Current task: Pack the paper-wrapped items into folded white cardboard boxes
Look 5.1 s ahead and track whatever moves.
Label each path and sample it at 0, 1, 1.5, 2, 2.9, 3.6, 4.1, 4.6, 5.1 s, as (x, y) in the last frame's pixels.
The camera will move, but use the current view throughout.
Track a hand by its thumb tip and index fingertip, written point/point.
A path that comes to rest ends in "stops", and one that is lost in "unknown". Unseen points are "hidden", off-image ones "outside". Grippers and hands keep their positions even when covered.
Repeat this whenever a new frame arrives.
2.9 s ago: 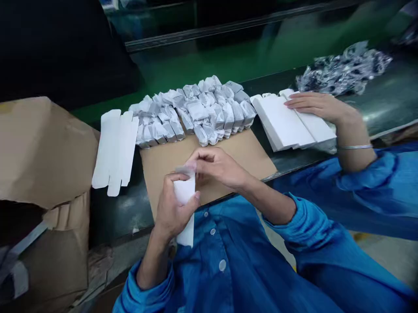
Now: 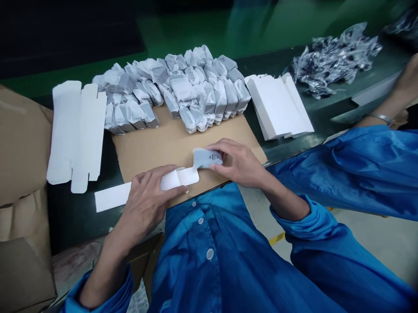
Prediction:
white cardboard box: (140, 190) (129, 197) (357, 90) (299, 107) (299, 107) hidden hidden hidden hidden
white cardboard box: hidden hidden hidden (61, 113) (182, 184) (179, 144) (163, 210) (165, 208) (167, 213)
right hand: (210, 168)/(204, 153) (177, 182)/(168, 155) (396, 21)/(381, 8) (279, 59)/(274, 52) (186, 195)/(163, 168) (186, 167)/(179, 139) (170, 184)/(160, 173) (157, 180)/(159, 166) (166, 187)/(158, 187)

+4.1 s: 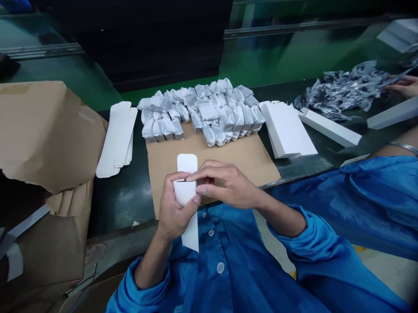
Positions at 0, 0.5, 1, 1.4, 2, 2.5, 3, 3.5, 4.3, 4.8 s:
white cardboard box: (187, 207) (188, 205) (189, 211) (163, 177) (162, 185) (161, 189) (162, 190) (160, 190) (168, 191) (294, 128)
paper-wrapped item: (178, 129) (178, 129) (178, 129) (178, 129) (199, 161) (204, 171) (217, 163) (203, 183) hidden hidden
left hand: (198, 191)/(185, 175) (200, 191)/(182, 170) (198, 195)/(188, 171) (146, 167)/(126, 157) (182, 193)/(180, 178) (184, 195)/(196, 182) (181, 195)/(197, 195) (182, 196)/(196, 197) (195, 191)/(196, 175) unknown
right hand: (196, 184)/(188, 175) (188, 179)/(188, 170) (191, 188)/(184, 187) (181, 189)/(175, 169) (204, 161)/(196, 149) (212, 173)/(199, 163) (219, 169)/(217, 155) (209, 188)/(199, 179) (192, 176)/(192, 170) (304, 86)/(301, 88)

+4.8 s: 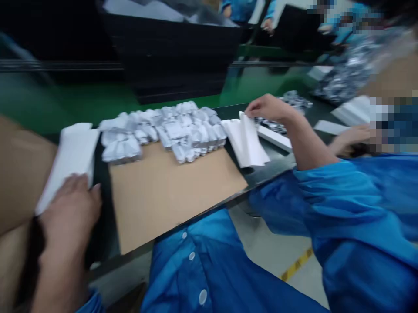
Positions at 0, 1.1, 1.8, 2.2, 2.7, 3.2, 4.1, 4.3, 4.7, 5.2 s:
white cardboard box: hidden (141, 216) (178, 203) (169, 173) (150, 225) (155, 226) (149, 233) (149, 233) (136, 218) (133, 213)
paper-wrapped item: (133, 149) (133, 149) (133, 149) (133, 149) (133, 149) (133, 149) (133, 149) (133, 149) (136, 149) (158, 174)
right hand: (250, 109)/(250, 111) (160, 213)/(159, 208) (174, 215)/(162, 195) (176, 191)/(175, 172) (156, 207)/(147, 190) (145, 200)/(148, 194) (152, 206)/(143, 201) (148, 211)/(138, 200) (140, 154)/(130, 152) (149, 173)/(148, 170)

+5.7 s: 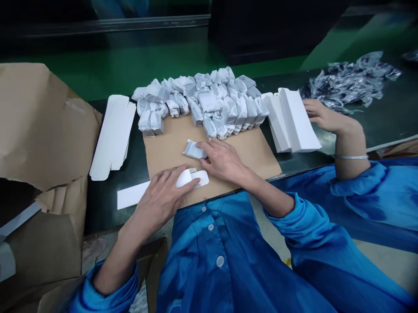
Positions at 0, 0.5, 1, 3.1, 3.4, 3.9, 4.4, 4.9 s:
white cardboard box: (160, 190) (159, 190) (158, 191) (307, 125) stops
white cardboard box: hidden hidden hidden (118, 127) (137, 135) (196, 181) (208, 178) (210, 178)
paper-wrapped item: (195, 150) (210, 153) (214, 172) hidden hidden hidden hidden hidden
left hand: (182, 192)/(198, 179) (181, 193)/(200, 193) (183, 193)/(195, 197) (113, 150)/(107, 146) (148, 180)/(138, 164) (159, 177)/(159, 178) (173, 184)/(171, 180) (173, 184)/(173, 180)
right hand: (202, 159)/(196, 148) (217, 153)/(218, 149) (218, 174)/(213, 162) (260, 161)/(251, 154) (149, 173)/(154, 147) (202, 193)/(194, 162) (210, 187)/(200, 166) (209, 187)/(198, 167)

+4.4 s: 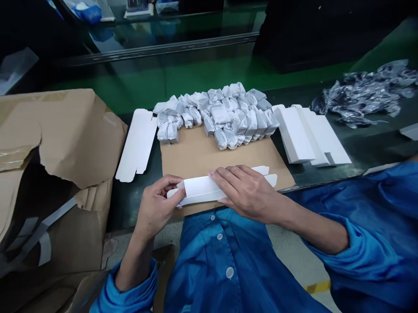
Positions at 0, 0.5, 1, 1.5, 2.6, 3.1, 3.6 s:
white cardboard box: (219, 186) (220, 186) (196, 180) (199, 206) (197, 211) (185, 196) (175, 191)
paper-wrapped item: (172, 132) (172, 132) (172, 132) (172, 132) (172, 132) (173, 134) (203, 165)
left hand: (186, 190)/(185, 186) (186, 189)/(186, 186) (198, 191)/(164, 164) (210, 196)/(203, 181) (200, 187)/(184, 172) (169, 172)/(165, 161) (193, 198)/(191, 178)
right hand: (220, 195)/(211, 174) (219, 194)/(209, 175) (210, 191)/(209, 167) (217, 155)/(211, 161) (193, 186)/(187, 174) (176, 137)/(172, 138) (205, 170)/(205, 162)

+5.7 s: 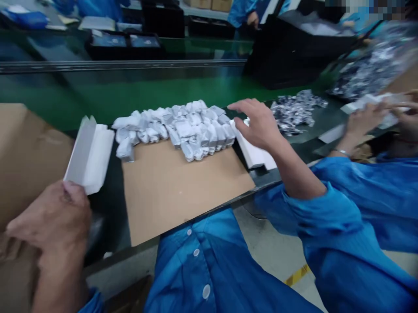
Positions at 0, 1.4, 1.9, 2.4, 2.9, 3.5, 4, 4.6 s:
white cardboard box: (81, 156) (171, 179) (154, 223) (156, 228) (155, 232) (144, 221) (137, 208) (146, 205)
paper-wrapped item: (125, 150) (125, 150) (125, 150) (125, 150) (125, 150) (125, 150) (168, 173) (199, 175)
left hand: (76, 185)/(76, 203) (122, 204)/(107, 183) (166, 206)/(152, 189) (174, 207)/(151, 189) (171, 211)/(157, 186) (137, 189)/(126, 181) (112, 184)/(97, 173) (162, 205)/(167, 187)
right hand: (233, 122)/(224, 111) (184, 188)/(179, 170) (162, 211)/(154, 202) (153, 200)/(155, 191) (160, 208)/(154, 205) (134, 162)/(116, 157) (172, 171)/(171, 171) (203, 181)/(200, 170)

